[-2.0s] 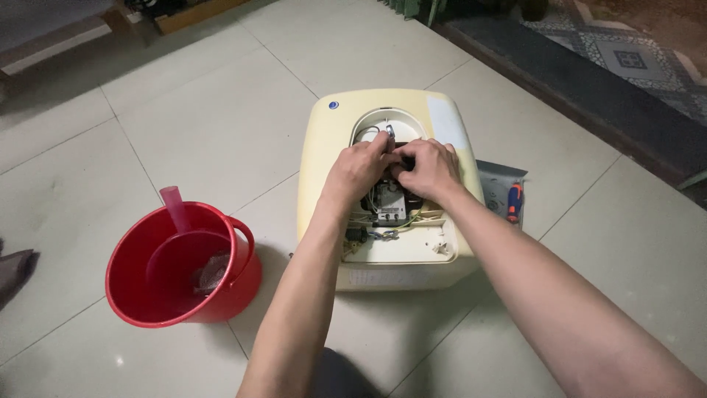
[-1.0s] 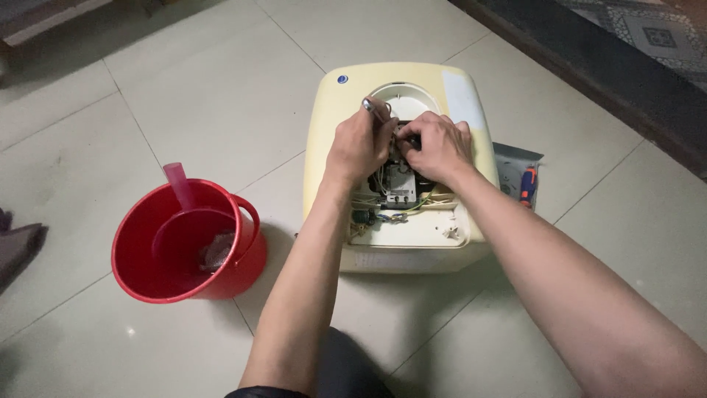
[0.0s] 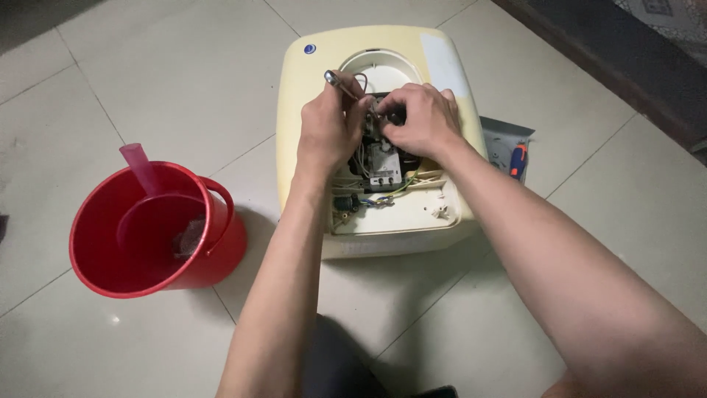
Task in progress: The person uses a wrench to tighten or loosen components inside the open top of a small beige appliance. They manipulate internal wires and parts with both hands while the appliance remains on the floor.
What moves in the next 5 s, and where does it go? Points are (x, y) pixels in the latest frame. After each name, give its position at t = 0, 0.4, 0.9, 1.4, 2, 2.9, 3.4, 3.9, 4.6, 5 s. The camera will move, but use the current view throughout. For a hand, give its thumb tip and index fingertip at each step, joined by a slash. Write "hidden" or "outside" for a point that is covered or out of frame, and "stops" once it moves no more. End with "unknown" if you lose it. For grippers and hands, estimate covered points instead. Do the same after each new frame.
silver metal wrench: (349, 92) (368, 103) (379, 94) (355, 91) (339, 86) (302, 82) (306, 119) (300, 135) (305, 72) (337, 39)
left hand: (364, 102)/(356, 90) (378, 115)/(371, 101) (367, 107)/(370, 102) (378, 107)/(370, 106) (367, 94)/(351, 86) (340, 83)/(323, 84) (344, 117)/(326, 121) (332, 131)/(317, 134) (342, 105)/(323, 91) (367, 76)/(355, 59)
right hand: (390, 126)/(383, 115) (381, 126)/(382, 111) (381, 125)/(384, 114) (379, 122)/(380, 110) (379, 120)/(380, 111) (412, 113)/(406, 98) (412, 121)/(402, 100) (414, 121)/(407, 100) (441, 91)/(425, 76) (390, 103)/(384, 93)

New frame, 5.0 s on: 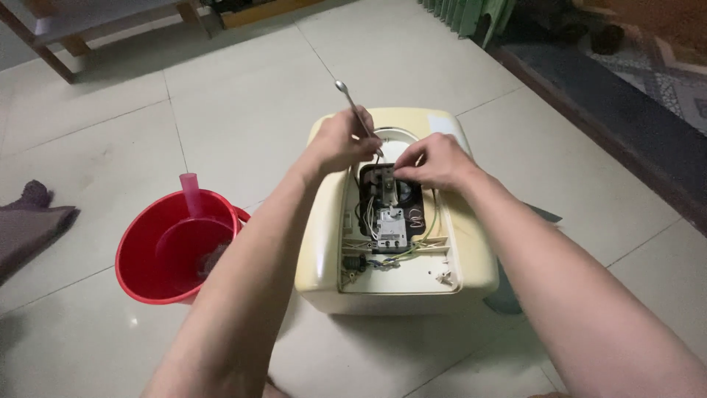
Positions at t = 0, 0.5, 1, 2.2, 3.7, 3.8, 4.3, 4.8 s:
silver metal wrench: (359, 117) (354, 125) (386, 151) (335, 146) (370, 184) (364, 174) (345, 146) (350, 147)
left hand: (381, 149)/(373, 134) (368, 157)/(367, 146) (386, 183)/(383, 174) (358, 161)/(345, 156) (387, 181)/(386, 173) (382, 178)/(386, 169) (359, 156)/(354, 153) (363, 158)/(357, 152)
right hand: (400, 174)/(397, 164) (390, 180)/(392, 174) (404, 173)/(399, 169) (387, 189)/(388, 186) (412, 180)/(411, 174) (410, 181)/(410, 176) (388, 186)/(389, 180) (391, 174)/(390, 173)

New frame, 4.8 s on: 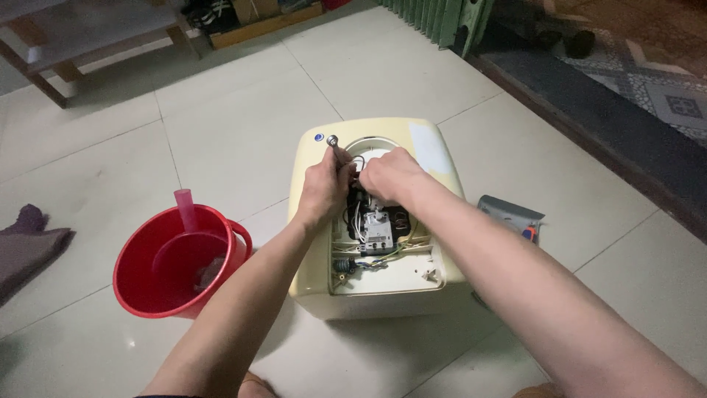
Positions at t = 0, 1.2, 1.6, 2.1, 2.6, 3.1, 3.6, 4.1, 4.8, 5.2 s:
silver metal wrench: (339, 158) (342, 159) (342, 158) (342, 158) (341, 156) (338, 159) (323, 162) (368, 168) (368, 159) (384, 184)
left hand: (352, 168)/(346, 163) (352, 171)/(349, 164) (353, 171)/(349, 165) (354, 170)/(348, 165) (349, 170)/(347, 163) (349, 170)/(346, 167) (351, 165)/(343, 163) (387, 176)/(379, 167) (371, 169)/(373, 167) (371, 185)/(381, 178)
right hand: (379, 182)/(379, 181) (377, 181)/(375, 184) (379, 184)/(378, 186) (390, 175)/(382, 170) (368, 193)/(361, 181) (375, 194)/(367, 172) (373, 214)/(371, 172) (379, 212)/(374, 186) (381, 214)/(372, 172) (405, 204)/(377, 172)

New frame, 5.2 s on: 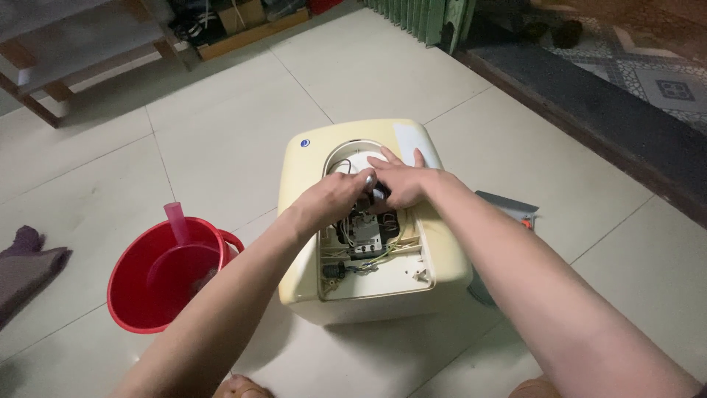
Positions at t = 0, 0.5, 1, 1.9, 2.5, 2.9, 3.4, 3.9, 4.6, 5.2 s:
silver metal wrench: (368, 186) (368, 180) (337, 161) (309, 172) (302, 175) (302, 176) (303, 174) (305, 175) (347, 180) (366, 186)
left hand: (356, 187)/(366, 180) (360, 189)/(364, 177) (357, 183)/(347, 168) (345, 182)/(332, 178) (328, 177)/(320, 181) (325, 177)/(318, 182) (325, 177)/(318, 182) (329, 180)/(321, 185) (358, 189)/(358, 186) (359, 193)/(364, 185)
right hand: (390, 204)/(361, 174) (387, 207)/(358, 177) (369, 213)/(360, 173) (363, 209)/(362, 174) (360, 194)/(368, 188) (363, 190)/(366, 189) (363, 197)/(366, 188) (388, 204)/(394, 195) (387, 210)/(394, 196) (397, 209)/(396, 198)

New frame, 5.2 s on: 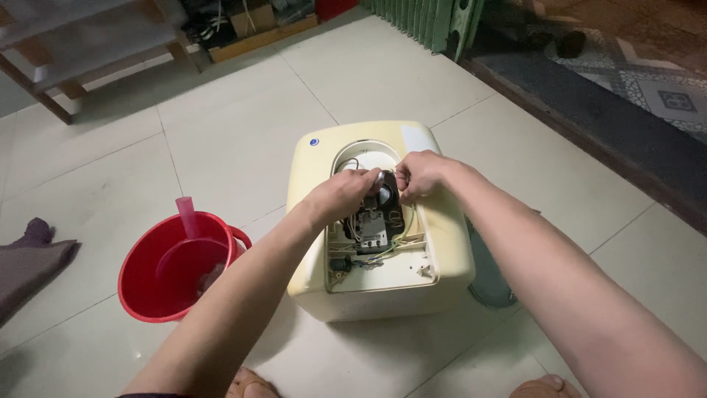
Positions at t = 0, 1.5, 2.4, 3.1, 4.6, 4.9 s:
silver metal wrench: (376, 184) (316, 166) stops
left hand: (368, 190)/(373, 182) (341, 171)/(333, 172) stops
right hand: (404, 207)/(403, 196) (368, 196)/(363, 196) (367, 195)/(357, 178) (367, 194)/(358, 178) (368, 194)/(367, 188) (368, 192)/(355, 174)

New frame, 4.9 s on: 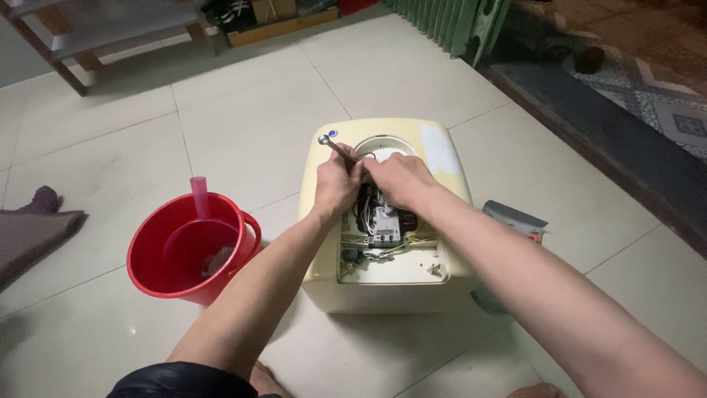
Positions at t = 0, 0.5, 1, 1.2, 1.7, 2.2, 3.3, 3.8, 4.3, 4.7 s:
silver metal wrench: (342, 154) (342, 154) (343, 153) (343, 154) (343, 153) (344, 153) (351, 162) (318, 201) (317, 216) (361, 186)
left hand: (363, 166)/(357, 162) (366, 165)/(358, 163) (366, 165)/(358, 162) (367, 164)/(357, 163) (368, 164)/(357, 164) (369, 163)/(358, 163) (370, 169)/(358, 167) (342, 202)/(334, 203) (339, 219)/(329, 218) (382, 197)/(374, 190)
right hand: (386, 187)/(375, 168) (386, 189)/(379, 166) (382, 189)/(381, 169) (384, 185)/(383, 167) (388, 185)/(382, 172) (384, 187)/(382, 164) (431, 204)/(439, 182) (416, 210)/(421, 196) (418, 218)/(426, 190) (416, 204)/(423, 189)

